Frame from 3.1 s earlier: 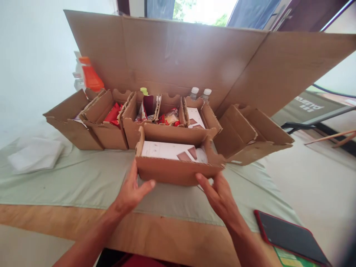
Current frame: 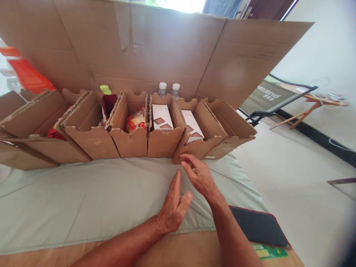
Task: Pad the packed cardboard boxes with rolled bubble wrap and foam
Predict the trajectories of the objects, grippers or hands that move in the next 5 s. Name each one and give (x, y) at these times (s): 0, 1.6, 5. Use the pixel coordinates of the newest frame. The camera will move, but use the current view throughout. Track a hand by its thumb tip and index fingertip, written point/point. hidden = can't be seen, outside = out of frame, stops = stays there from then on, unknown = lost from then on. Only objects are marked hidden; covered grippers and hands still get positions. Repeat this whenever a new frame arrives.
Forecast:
cardboard box with white package: (165, 126) (168, 206) (133, 160)
left hand: (190, 192)/(180, 171) (98, 208)/(112, 190) outside

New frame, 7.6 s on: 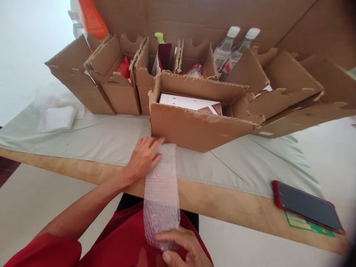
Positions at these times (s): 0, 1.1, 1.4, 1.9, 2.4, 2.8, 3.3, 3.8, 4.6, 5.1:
cardboard box with white package: (201, 113) (201, 113) (201, 113) (201, 113) (201, 113) (201, 113) (201, 113) (201, 113) (201, 113) (211, 123)
bubble wrap piece: (161, 194) (153, 177) (153, 171) (152, 164) (154, 169) (149, 173) (168, 192) (266, 98) (263, 82) (263, 82)
left hand: (158, 153)/(164, 141) (140, 191)/(142, 173) (143, 192)/(150, 188) (146, 182)/(150, 172) (145, 173)/(147, 163) (149, 183)/(155, 176) (169, 203)/(175, 200) (157, 180)/(164, 175) (146, 161)/(150, 152) (169, 150)/(161, 129)
right hand: (165, 260)/(159, 240) (168, 203)/(158, 196) (168, 191)/(160, 186) (168, 185)/(158, 180) (165, 184)/(159, 178) (164, 184)/(159, 179) (178, 196)/(174, 189) (273, 90)/(277, 90) (291, 110)/(288, 103) (226, 152)/(245, 129)

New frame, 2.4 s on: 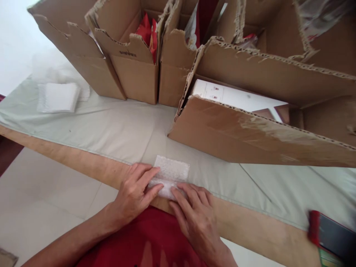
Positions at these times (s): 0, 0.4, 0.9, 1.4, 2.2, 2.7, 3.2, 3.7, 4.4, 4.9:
cardboard box with white package: (261, 108) (261, 108) (261, 108) (261, 108) (261, 108) (289, 142) hidden (317, 183) (318, 164) outside
bubble wrap piece: (169, 180) (163, 189) (188, 223) outside outside stops
left hand: (157, 181)/(160, 171) (163, 203)/(169, 189) (184, 230)/(192, 226) (169, 191)/(179, 187) (160, 169)/(165, 158) (197, 168)/(187, 132) (216, 209)/(203, 145) (221, 240)/(215, 186) (231, 226)/(241, 192) (234, 222)/(282, 208)
right hand: (179, 198)/(173, 190) (179, 200)/(174, 193) (199, 227)/(195, 217) outside unknown

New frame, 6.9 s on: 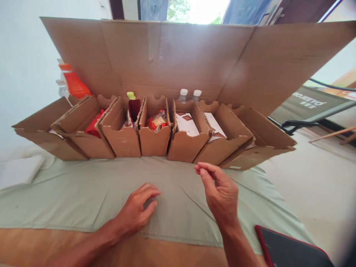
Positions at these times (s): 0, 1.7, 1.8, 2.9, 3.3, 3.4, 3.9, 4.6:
cardboard box with snack bag: (155, 126) (206, 213) (206, 204) (201, 163) stops
long bubble wrap strip: hidden hidden hidden outside (10, 167) (13, 168) (84, 203) (103, 205)
left hand: (154, 200)/(162, 198) (140, 223)/(139, 187) (147, 226)/(148, 190) (121, 195)/(120, 169) (12, 168)/outside (12, 167)/(1, 165) (108, 248)/(108, 228) (80, 194)/(79, 180)

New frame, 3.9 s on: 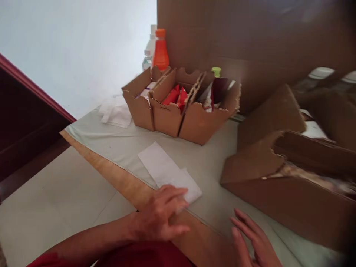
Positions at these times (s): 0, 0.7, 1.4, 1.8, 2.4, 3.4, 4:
long bubble wrap strip: (169, 174) (167, 179) (221, 224) (216, 221) (216, 222) (186, 219) (193, 191)
left hand: (182, 221)/(184, 206) (149, 161)/(149, 149) (157, 181)/(160, 171) (198, 219)/(209, 198) (171, 185)/(168, 178) (161, 198)/(185, 196) (174, 202)/(181, 181)
right hand: (237, 233)/(232, 221) (187, 191)/(179, 190) outside (206, 222)/(204, 200) outside/(297, 258) outside (211, 254)/(207, 234)

